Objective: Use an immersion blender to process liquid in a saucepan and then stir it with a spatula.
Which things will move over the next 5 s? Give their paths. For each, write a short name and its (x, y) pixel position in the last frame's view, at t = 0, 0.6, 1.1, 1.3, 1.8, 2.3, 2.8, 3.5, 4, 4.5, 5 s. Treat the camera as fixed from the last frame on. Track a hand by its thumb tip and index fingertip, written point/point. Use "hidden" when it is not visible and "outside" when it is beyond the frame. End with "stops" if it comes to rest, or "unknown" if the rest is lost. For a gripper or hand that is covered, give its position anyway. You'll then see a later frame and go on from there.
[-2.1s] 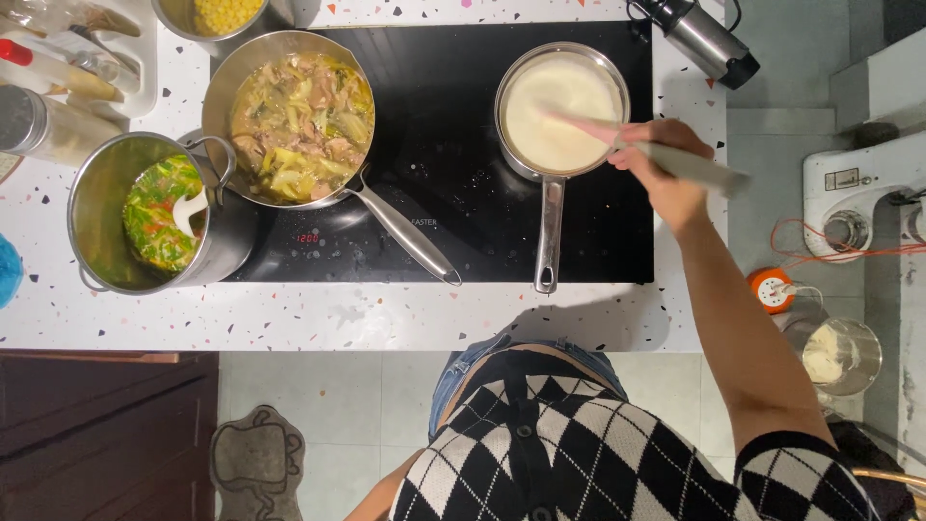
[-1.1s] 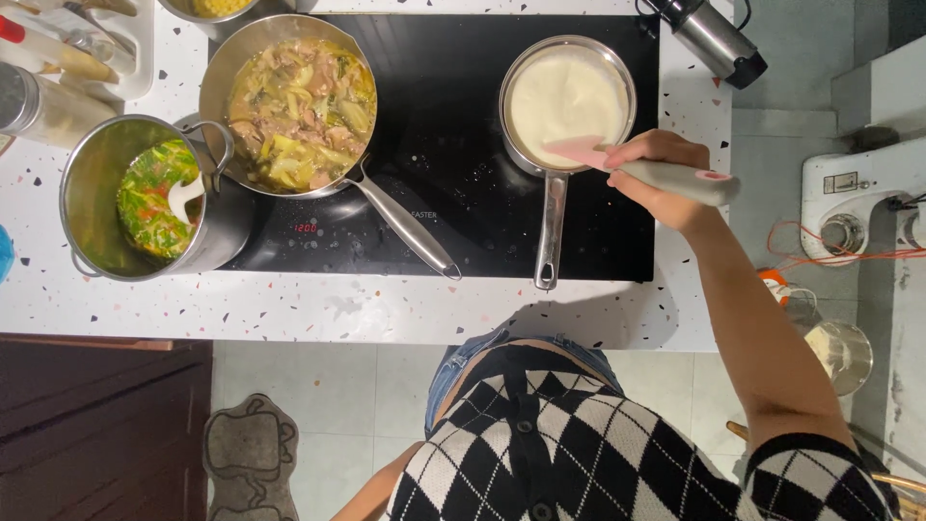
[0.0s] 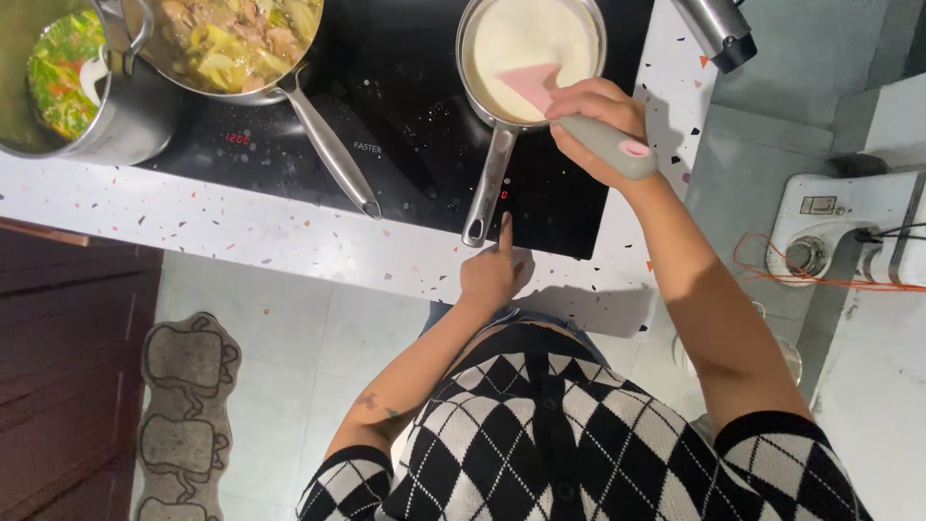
pink silicone spatula with grey handle: (576, 122) (566, 156) (565, 198) (575, 180) (649, 119) (618, 164) (645, 126) (657, 162) (632, 122) (632, 145) (625, 96)
left hand: (521, 267)/(501, 213) (516, 301)/(492, 245) (498, 323)/(470, 275) (499, 324)/(472, 276) (499, 324)/(474, 289) stops
right hand: (557, 128)/(555, 114) (555, 164)/(551, 150) (554, 200)/(551, 187) (560, 182)/(561, 171) (669, 116)/(670, 108) (622, 158)/(615, 155) (645, 128)/(644, 123) (649, 166)/(643, 156) (620, 114)/(619, 110) (636, 129)/(624, 129) (607, 85)/(614, 93)

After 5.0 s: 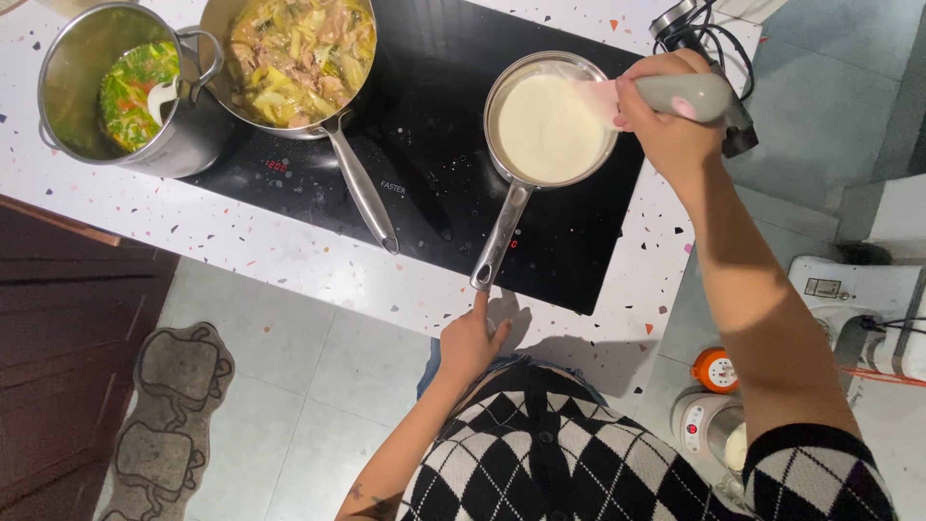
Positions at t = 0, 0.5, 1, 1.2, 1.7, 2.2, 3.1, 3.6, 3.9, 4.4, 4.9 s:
pink silicone spatula with grey handle: (642, 94) (665, 94) (643, 126) (664, 116) (654, 133) (641, 152) (631, 142) (620, 145) (651, 128) (629, 139) (616, 145)
right hand: (625, 82)/(631, 90) (665, 63)/(659, 78) (698, 106)/(679, 118) (725, 101)/(704, 108) (672, 118)/(665, 119) (667, 136)/(653, 141) (651, 126)/(644, 128) (656, 133)/(644, 137) (699, 121)/(685, 119) (642, 120)/(634, 124) (653, 130)/(636, 139)

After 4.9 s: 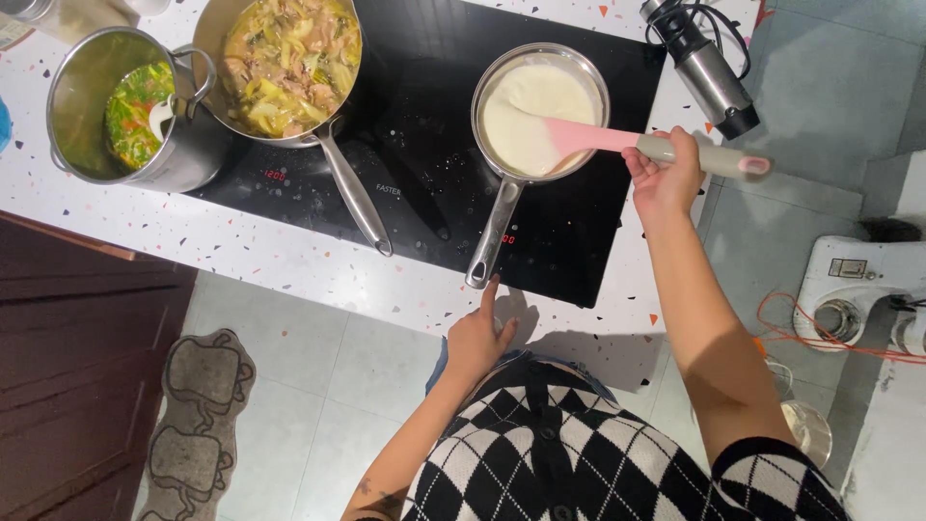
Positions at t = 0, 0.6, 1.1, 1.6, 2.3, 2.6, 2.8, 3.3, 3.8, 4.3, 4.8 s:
pink silicone spatula with grey handle: (641, 143) (652, 131) (642, 149) (669, 119) (591, 190) (573, 203) (575, 189) (572, 193) (568, 203) (600, 200) (596, 203)
left hand: (516, 322)/(491, 275) (518, 323)/(493, 276) (519, 321)/(494, 275) (519, 320)/(492, 274) (515, 318)/(486, 275) (504, 305)/(469, 270) (498, 299)/(457, 264) (495, 298)/(462, 260) (498, 294)/(475, 261) stops
right hand: (681, 127)/(663, 136) (676, 116)/(671, 116) (660, 127)/(647, 134) (726, 112)/(707, 112) (577, 193)/(577, 186) (559, 212)/(555, 201) (561, 194)/(558, 182) (559, 197)/(557, 187) (556, 203)/(554, 192) (585, 196)/(584, 188) (578, 199)/(578, 190)

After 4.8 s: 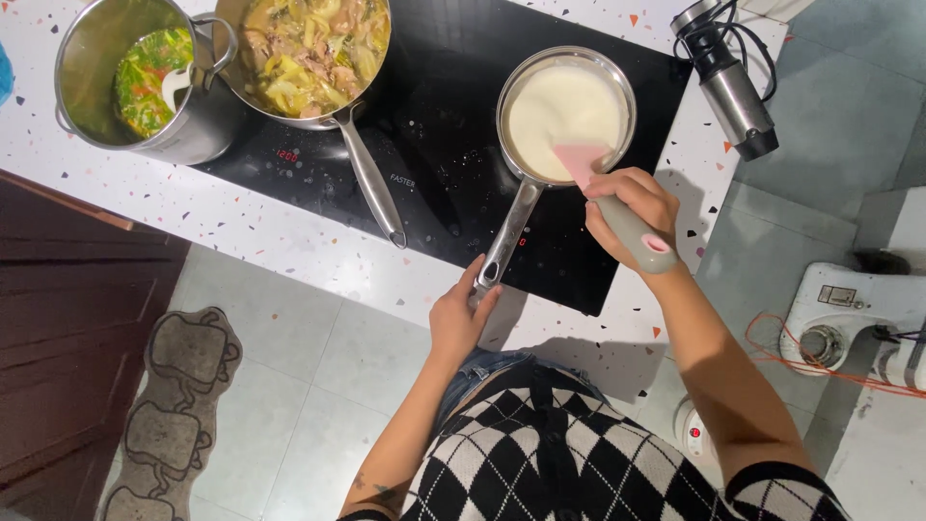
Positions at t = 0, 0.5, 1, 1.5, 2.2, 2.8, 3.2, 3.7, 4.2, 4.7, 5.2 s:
pink silicone spatula with grey handle: (609, 204) (620, 199) (608, 197) (675, 149) (660, 95) (697, 138) (693, 80) (659, 131) (674, 162) (615, 167) (603, 201)
right hand: (591, 199)/(592, 190) (599, 194)/(601, 185) (590, 196)/(592, 186) (666, 150)/(663, 140) (646, 92)/(641, 87) (685, 136)/(672, 130) (694, 73)/(684, 67) (636, 131)/(631, 124) (648, 166)/(641, 158) (597, 169)/(596, 161) (587, 203)/(587, 192)

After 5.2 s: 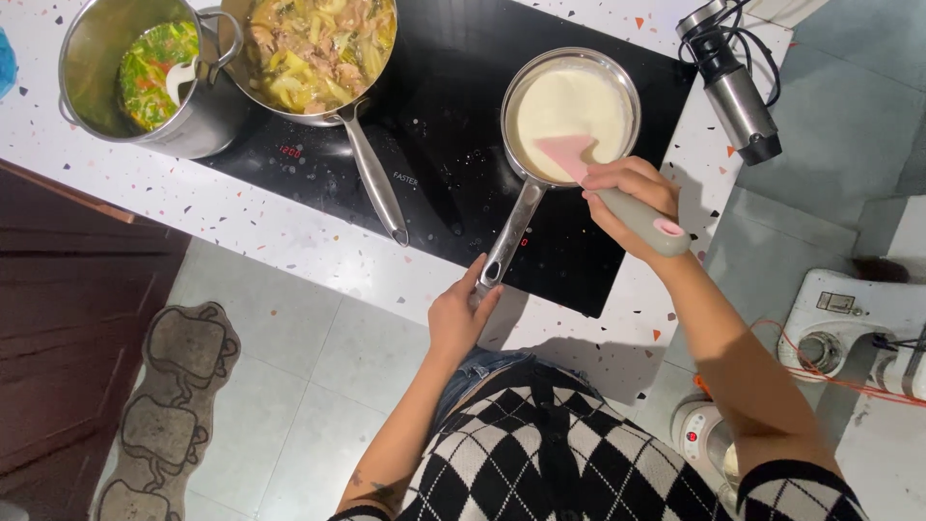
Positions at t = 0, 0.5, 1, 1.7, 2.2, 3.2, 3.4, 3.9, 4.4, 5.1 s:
pink silicone spatula with grey handle: (606, 194) (624, 207) (616, 193) (629, 194) (643, 208) (530, 200) (553, 161) (550, 153) (602, 179) (570, 186)
left hand: (502, 291)/(481, 255) (502, 293)/(476, 257) (499, 292)/(474, 257) (493, 290)/(471, 260) (472, 303)/(460, 283) (200, 262)/(156, 279) (191, 268)/(149, 288) (181, 269)/(142, 291) (179, 265)/(142, 284) (181, 262)/(142, 280)
right hand: (590, 196)/(590, 185) (609, 205)/(609, 197) (604, 193)/(603, 187) (618, 193)/(617, 184) (630, 202)/(628, 193) (510, 174)/(514, 177) (531, 135)/(533, 138) (536, 131)/(539, 128) (596, 156)/(595, 153) (563, 166)/(560, 162)

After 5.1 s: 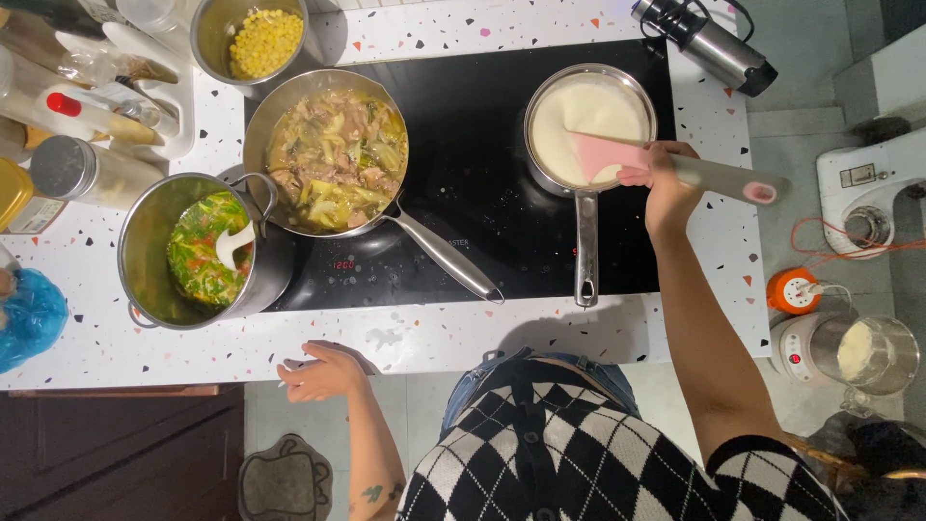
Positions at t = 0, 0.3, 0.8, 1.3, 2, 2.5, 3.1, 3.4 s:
pink silicone spatula with grey handle: (670, 166) (693, 154) (671, 154) (667, 161) (708, 151) (674, 172) (673, 171) (715, 158)
right hand: (658, 150)/(652, 148) (691, 137)/(683, 136) (656, 135)/(651, 137) (659, 141)/(653, 142) (709, 134)/(707, 133) (665, 151)/(658, 151) (686, 157)/(674, 160) (730, 145)/(720, 144)

